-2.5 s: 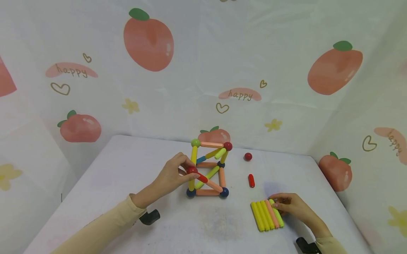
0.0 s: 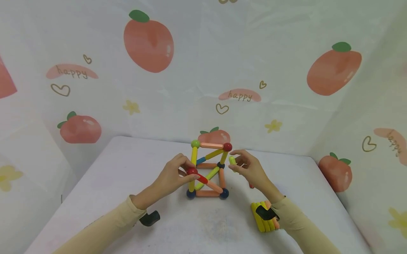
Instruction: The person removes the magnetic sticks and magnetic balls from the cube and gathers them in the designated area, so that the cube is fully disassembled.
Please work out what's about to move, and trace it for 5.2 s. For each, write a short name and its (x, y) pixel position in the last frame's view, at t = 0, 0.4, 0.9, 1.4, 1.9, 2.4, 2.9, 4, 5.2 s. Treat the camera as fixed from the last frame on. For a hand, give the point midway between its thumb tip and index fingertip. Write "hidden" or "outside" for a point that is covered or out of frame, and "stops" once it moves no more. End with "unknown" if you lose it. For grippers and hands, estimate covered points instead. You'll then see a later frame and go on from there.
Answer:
short lime green magnetic stick: (233, 162) (257, 176) (257, 182) stops
short red magnetic stick: (202, 179) (202, 179) (202, 179) (202, 179) (202, 179) (202, 179) (202, 179) (203, 174) (247, 171)
right hand: (229, 161) (252, 169) (254, 177) (252, 177) (252, 178) (256, 171) (204, 174) (197, 171) (243, 166)

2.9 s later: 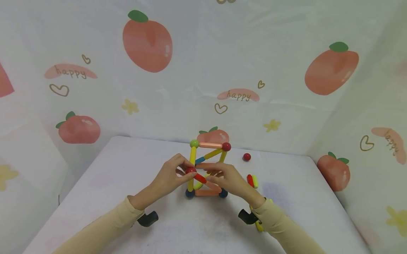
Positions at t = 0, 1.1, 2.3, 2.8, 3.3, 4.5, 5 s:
short red magnetic stick: (200, 179) (202, 173) (245, 170) (261, 178) (260, 181) stops
right hand: (202, 174) (195, 171) (241, 165) (258, 175) (257, 178) (259, 176) (223, 179)

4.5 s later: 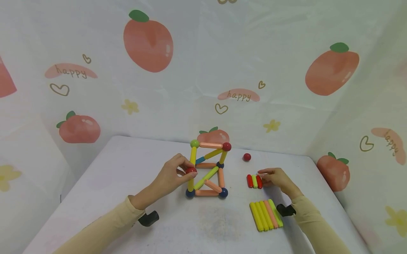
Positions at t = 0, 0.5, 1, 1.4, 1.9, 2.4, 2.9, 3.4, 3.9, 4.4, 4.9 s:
long peach magnetic stick: (214, 186) (214, 186) (215, 181) (221, 176) (249, 176) (280, 200) (281, 210) (280, 212) (281, 212) (278, 208) (278, 208)
left hand: (193, 173) (193, 173) (193, 173) (193, 173) (193, 173) (193, 173) (193, 173) (192, 173) (193, 173) (193, 173) (189, 162)
right hand: (259, 176) (224, 179) (212, 184) (218, 177) (246, 173) (278, 195) (276, 204) (276, 207) (276, 206) (265, 185) (221, 173)

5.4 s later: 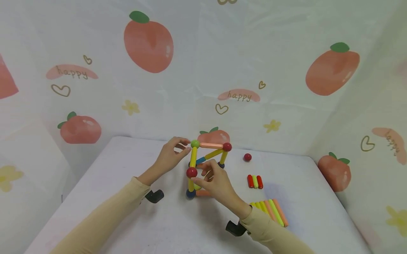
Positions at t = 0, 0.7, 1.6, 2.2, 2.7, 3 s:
magnetic stick and ball cube frame: (207, 169) (207, 169) (198, 168) (200, 173) stops
red magnetic ball: (192, 172) (194, 172) (216, 171) (221, 169) (221, 172) (221, 173)
left hand: (188, 147) (194, 142) (182, 158) (184, 170) stops
right hand: (194, 174) (189, 172) (210, 172) (215, 169) (217, 167) (217, 166)

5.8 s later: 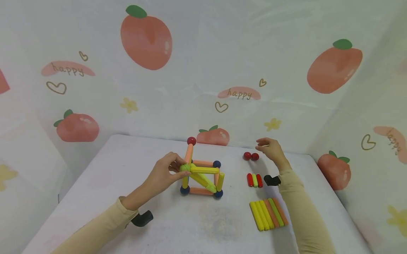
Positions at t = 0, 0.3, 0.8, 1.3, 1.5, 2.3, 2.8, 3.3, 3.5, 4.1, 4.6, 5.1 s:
long yellow magnetic stick: (205, 170) (205, 170) (203, 171) (205, 166) (216, 168) (249, 206) (251, 212) (251, 215) (251, 215) (253, 221) stops

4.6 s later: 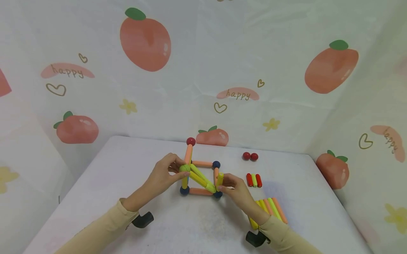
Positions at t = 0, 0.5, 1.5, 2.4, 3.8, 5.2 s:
long yellow magnetic stick: (220, 182) (219, 182) (221, 179) (253, 183) (284, 209) (284, 209)
right hand: (215, 183) (215, 182) (217, 179) (249, 177) (278, 200) (184, 173)

